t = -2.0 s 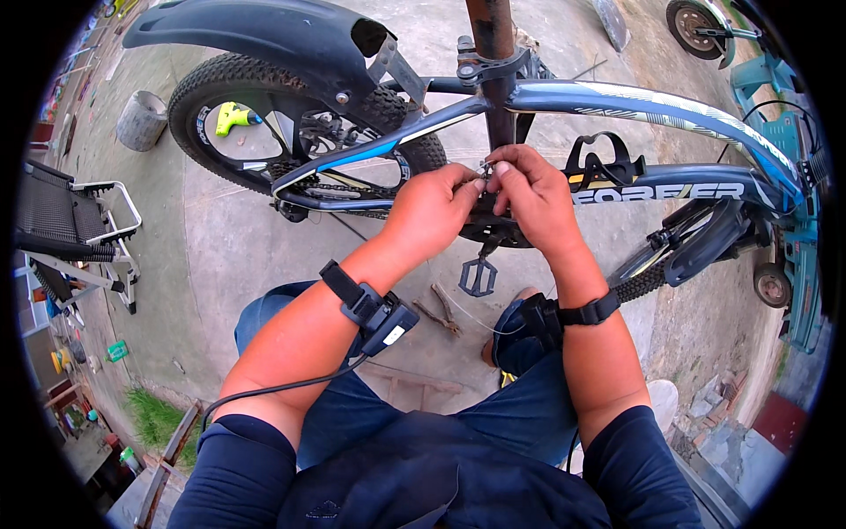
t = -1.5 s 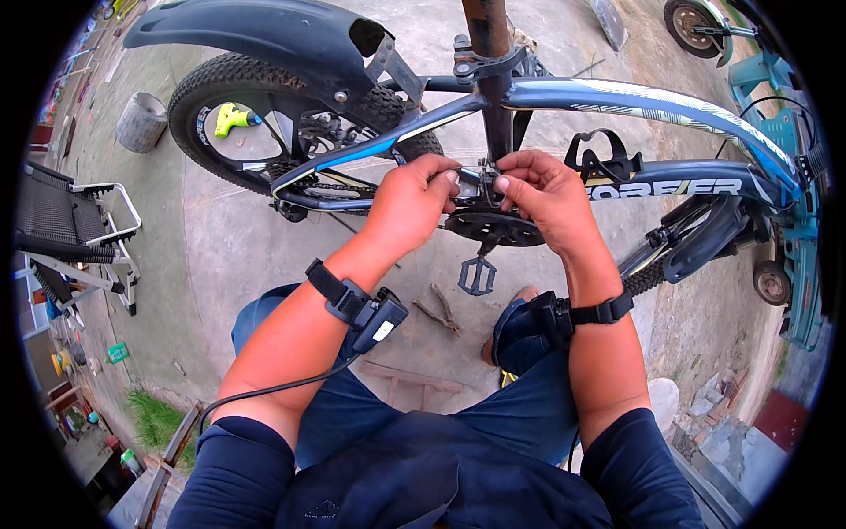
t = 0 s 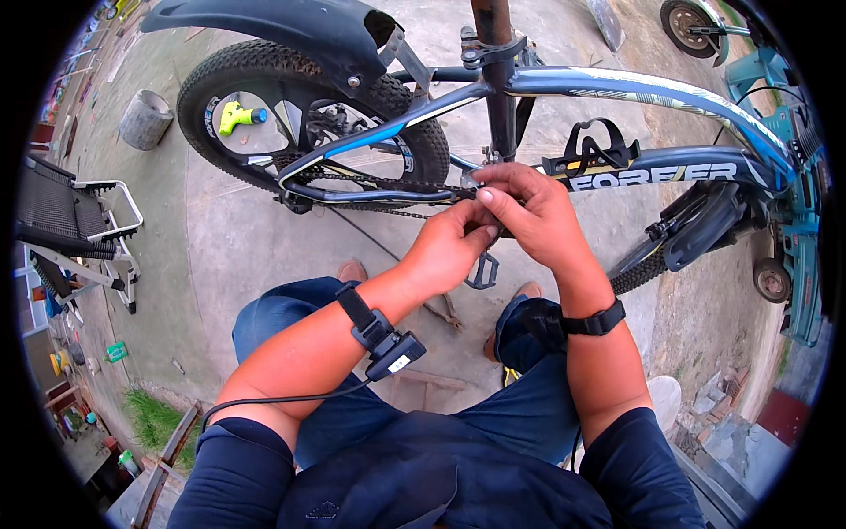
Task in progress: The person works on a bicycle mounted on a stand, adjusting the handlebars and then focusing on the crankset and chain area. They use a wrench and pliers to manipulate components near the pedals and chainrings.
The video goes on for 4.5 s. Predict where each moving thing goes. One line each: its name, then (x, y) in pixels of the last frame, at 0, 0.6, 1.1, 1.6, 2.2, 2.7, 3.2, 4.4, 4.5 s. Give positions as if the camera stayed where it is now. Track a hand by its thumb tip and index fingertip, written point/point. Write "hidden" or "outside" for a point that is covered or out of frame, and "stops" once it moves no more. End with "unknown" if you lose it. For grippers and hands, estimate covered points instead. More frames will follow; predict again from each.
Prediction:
thin steel shift cable: (481, 206) (476, 197) (487, 205) (508, 134) (498, 121) (484, 209) (492, 212) (494, 196) (495, 196)
left hand: (492, 231)/(494, 225) (465, 169)/(469, 176) (472, 187)/(472, 184) (471, 191)/(472, 183) (477, 192)/(476, 186) (473, 188)/(472, 181) (474, 189)/(474, 178) (463, 161)/(458, 156) (463, 163)/(458, 158)
right hand: (484, 196)/(478, 179) (489, 212)/(488, 201) (510, 198)/(514, 195) (503, 183)/(507, 174) (508, 183)/(498, 172) (504, 183)/(496, 174) (508, 174)/(502, 167) (514, 182)/(517, 172) (513, 183)/(515, 171)

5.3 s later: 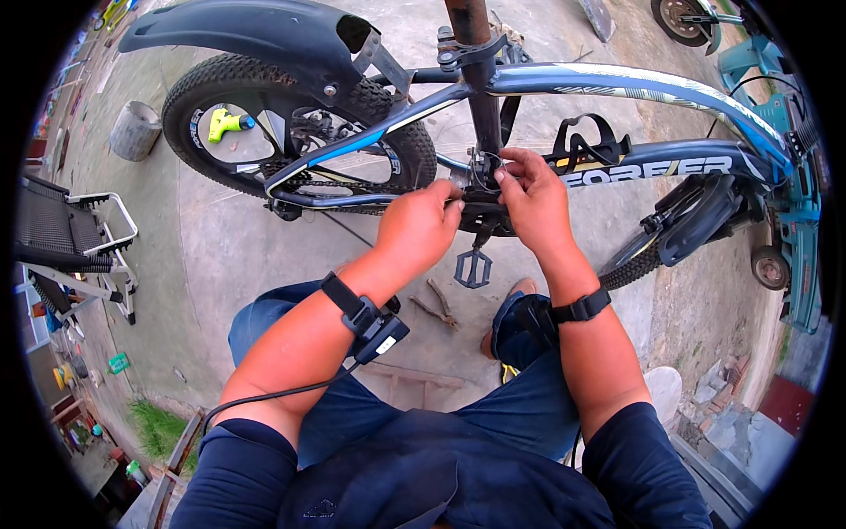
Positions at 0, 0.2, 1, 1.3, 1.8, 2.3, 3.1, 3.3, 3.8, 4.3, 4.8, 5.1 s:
thin steel shift cable: (480, 185) (475, 200) (478, 223) (464, 193) (481, 227) (466, 288) (455, 179) (452, 177) (452, 150) stops
left hand: (459, 206)/(453, 195) (469, 233)/(463, 222) (472, 262)/(470, 246) (440, 206)/(431, 191) (434, 209)/(430, 183) (466, 251)/(482, 241) (427, 198)/(434, 195) (425, 196)/(431, 192) (415, 182)/(419, 177) (418, 182)/(424, 176) (423, 186)/(429, 184) (421, 187)/(427, 184)
right hand: (499, 176)/(500, 155) (496, 170)/(496, 155) (492, 176)/(490, 158) (494, 175)/(494, 169) (487, 262)/(500, 259) (467, 365)/(473, 355) (484, 195)/(495, 176) (486, 193)/(496, 177) (482, 194)/(508, 144) (474, 199)/(504, 125) stops

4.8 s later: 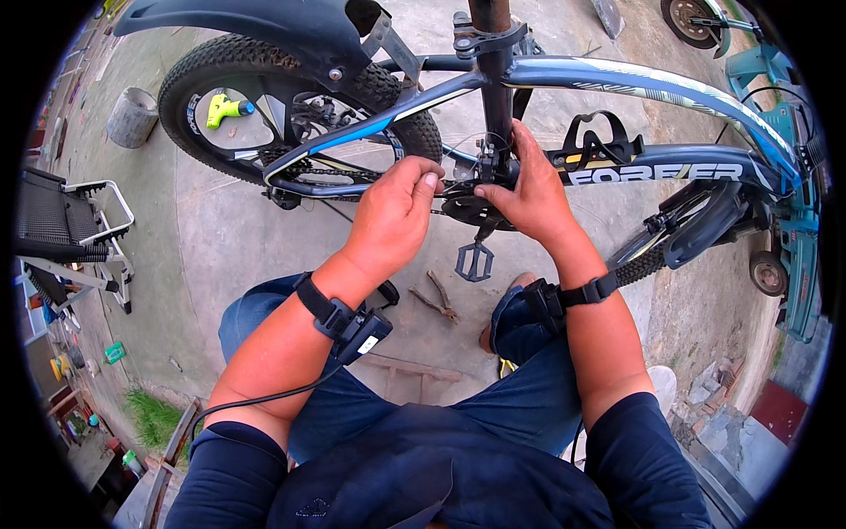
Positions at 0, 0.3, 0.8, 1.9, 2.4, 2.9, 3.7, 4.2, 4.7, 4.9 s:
thin steel shift cable: (463, 140) (463, 140) (485, 226) (485, 226) (485, 226) (475, 218) stops
left hand: (430, 177)/(436, 175) (428, 178)/(433, 175) (433, 193)/(431, 185) (467, 206)/(455, 185) (459, 180)/(448, 188) (482, 138)/(481, 153) (475, 134)/(482, 147) (475, 137)/(484, 148) (474, 138)/(484, 141) (476, 138)/(489, 140)
right hand: (480, 189)/(512, 120) (481, 189)/(513, 120) (485, 193)/(514, 119) (489, 204)/(516, 119) (480, 191)/(512, 124) (479, 192)/(507, 124) (478, 190)/(505, 123) (478, 196)/(506, 121) (475, 194)/(506, 120) (472, 191)/(505, 120)

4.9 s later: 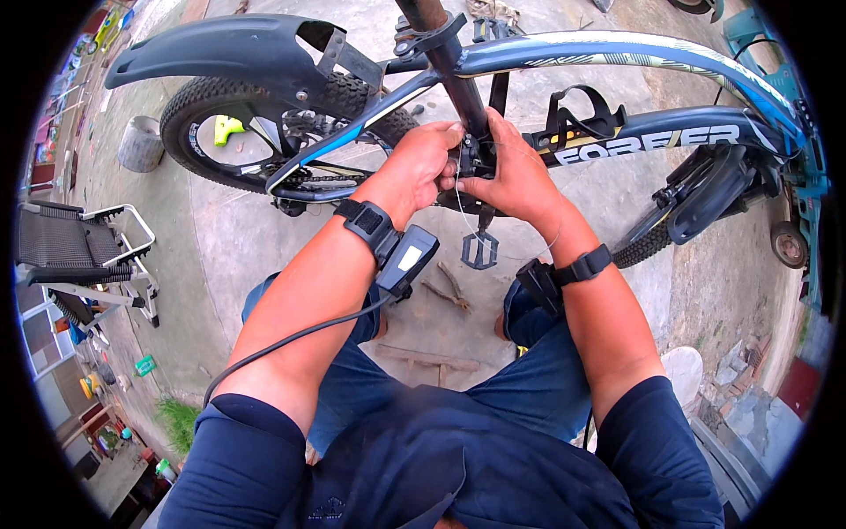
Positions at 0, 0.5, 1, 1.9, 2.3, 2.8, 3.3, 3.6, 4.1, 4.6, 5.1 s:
thin steel shift cable: (463, 209) (461, 211) (462, 212) (463, 211) (465, 209) (463, 208) (460, 209) (444, 204) (444, 204) (444, 204) (452, 195)
left hand: (460, 129)/(473, 130) (458, 128)/(471, 130) (459, 128)/(472, 127) (461, 126)/(471, 129) (466, 129)/(476, 129) (469, 127)/(477, 133) (461, 127)/(471, 136) (428, 143)/(439, 150) (397, 170)/(403, 173) (410, 174)/(411, 174) (451, 167)/(459, 139)
right hand: (461, 182)/(486, 108) (459, 181)/(487, 108) (460, 181)/(488, 109) (479, 194)/(487, 106) (482, 192)/(493, 109) (487, 194)/(499, 112) (486, 194)/(498, 113) (486, 188)/(501, 113) (498, 195)/(502, 113) (495, 195)/(504, 114) (484, 176)/(500, 117)

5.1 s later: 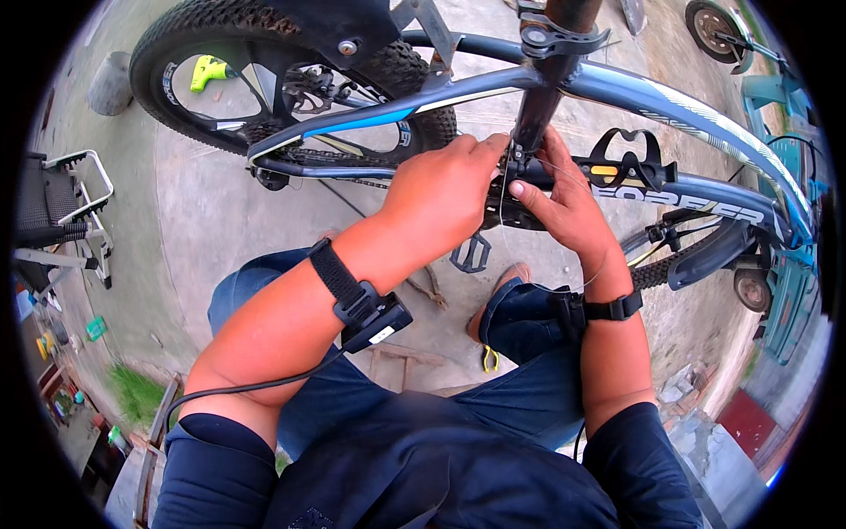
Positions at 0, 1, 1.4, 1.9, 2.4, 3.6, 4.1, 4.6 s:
thin steel shift cable: (501, 220) (522, 308) (452, 195) (477, 206) (498, 216) stops
black folding hex key tool: (378, 275) (378, 275) (378, 275) (378, 275) (378, 275) hidden hidden (464, 255)
left hand: (484, 173)/(498, 144) (485, 198)/(508, 185) (478, 183)/(493, 170) (468, 228)/(487, 215) (410, 212)/(429, 198) (283, 254)/(292, 230) (349, 297)/(354, 275) (394, 383)/(369, 325)
right hand: (512, 187)/(538, 126) (561, 179)/(554, 169) (548, 295)/(535, 286) (558, 365)/(510, 258) (452, 319)/(444, 302) (380, 271)/(381, 272) (375, 253)/(382, 248) (464, 286)/(453, 263)

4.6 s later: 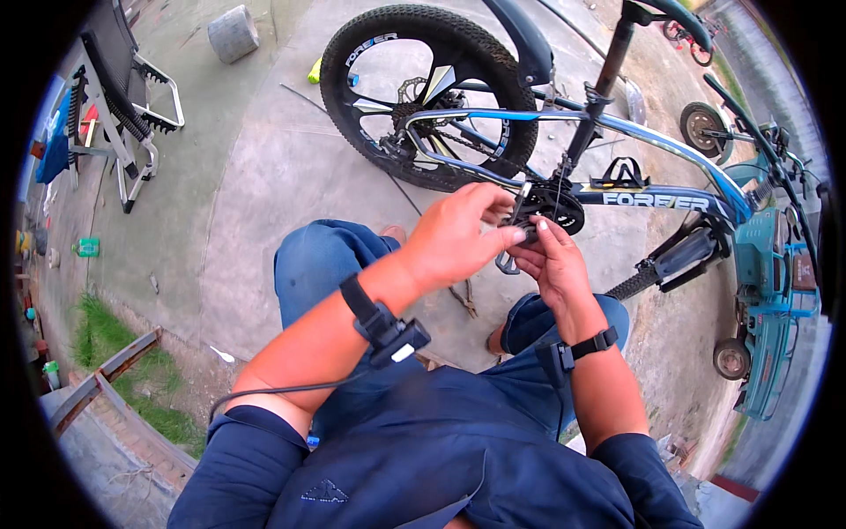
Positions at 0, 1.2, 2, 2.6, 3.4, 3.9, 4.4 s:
black folding hex key tool: (525, 230) (513, 172) (525, 168) (527, 167) (535, 154) (528, 162) (524, 168)
left hand: (517, 240)/(505, 203) (513, 150)/(513, 163) (523, 146)/(528, 164) (530, 144)/(523, 163) (532, 135)/(537, 161) (531, 160)/(534, 168) (528, 173)/(526, 165)
right hand: (540, 222)/(527, 219) (554, 181)/(571, 177) (569, 178)/(570, 172) (569, 179)/(569, 173) stops

